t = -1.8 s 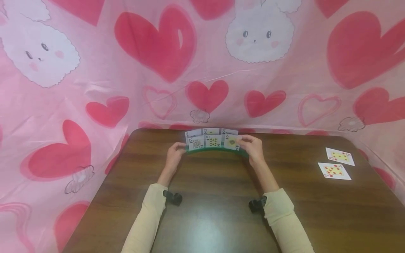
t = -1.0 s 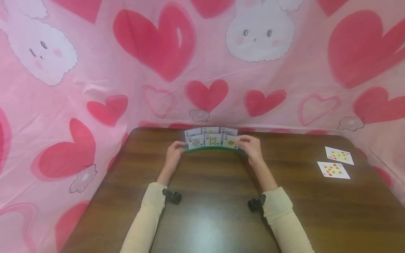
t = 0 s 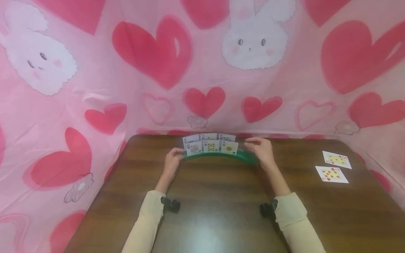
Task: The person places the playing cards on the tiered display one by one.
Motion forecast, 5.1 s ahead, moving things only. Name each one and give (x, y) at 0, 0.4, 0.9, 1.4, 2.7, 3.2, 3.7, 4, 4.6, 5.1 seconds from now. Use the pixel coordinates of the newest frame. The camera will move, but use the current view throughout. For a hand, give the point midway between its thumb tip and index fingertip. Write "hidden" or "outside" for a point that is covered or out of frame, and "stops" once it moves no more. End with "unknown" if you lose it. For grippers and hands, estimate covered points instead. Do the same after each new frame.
red diamonds playing card: (337, 160) (337, 160) (337, 160) (337, 160) (331, 159) (301, 158) (283, 161) (275, 160) (281, 136) (268, 138)
right hand: (247, 142) (276, 139) (301, 140) (323, 147) (333, 158) (300, 157) (283, 158) (273, 157) (285, 135) (272, 136)

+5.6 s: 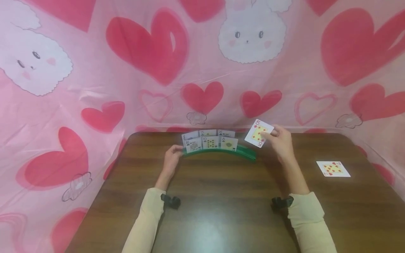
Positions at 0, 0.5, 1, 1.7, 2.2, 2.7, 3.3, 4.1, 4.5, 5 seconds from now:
red diamonds playing card: (259, 134) (256, 136) (253, 137) (250, 138) (249, 139) stops
right hand: (265, 131) (260, 132) (258, 134) (256, 135) (254, 136) (253, 137) (252, 137) stops

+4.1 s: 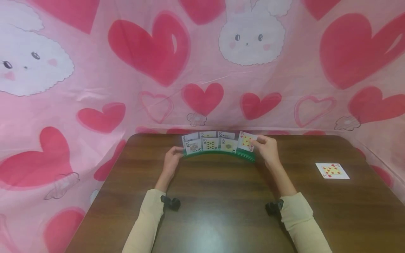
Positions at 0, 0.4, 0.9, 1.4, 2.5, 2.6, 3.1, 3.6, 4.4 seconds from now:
right hand: (252, 139) (251, 139) (251, 140) (250, 141) (250, 143) (249, 143) (248, 143) (252, 142) (291, 139)

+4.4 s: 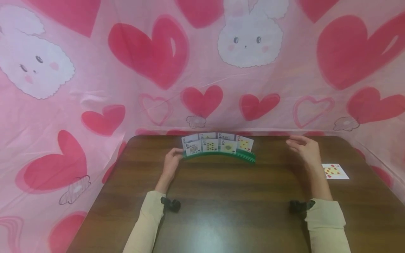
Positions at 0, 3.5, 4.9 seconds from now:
seven of hearts playing card: (332, 171) (319, 150) (299, 146)
right hand: (291, 140) (324, 149) (303, 144)

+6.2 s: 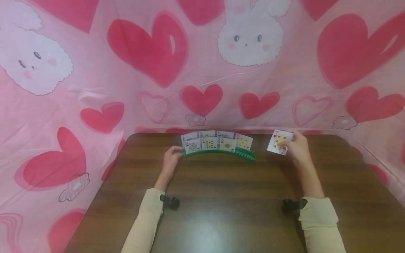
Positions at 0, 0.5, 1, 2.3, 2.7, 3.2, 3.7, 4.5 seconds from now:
seven of hearts playing card: (280, 143) (274, 143) (268, 143) (260, 146) (256, 146) stops
right hand: (283, 139) (277, 139) (270, 139) (263, 142) (258, 143) stops

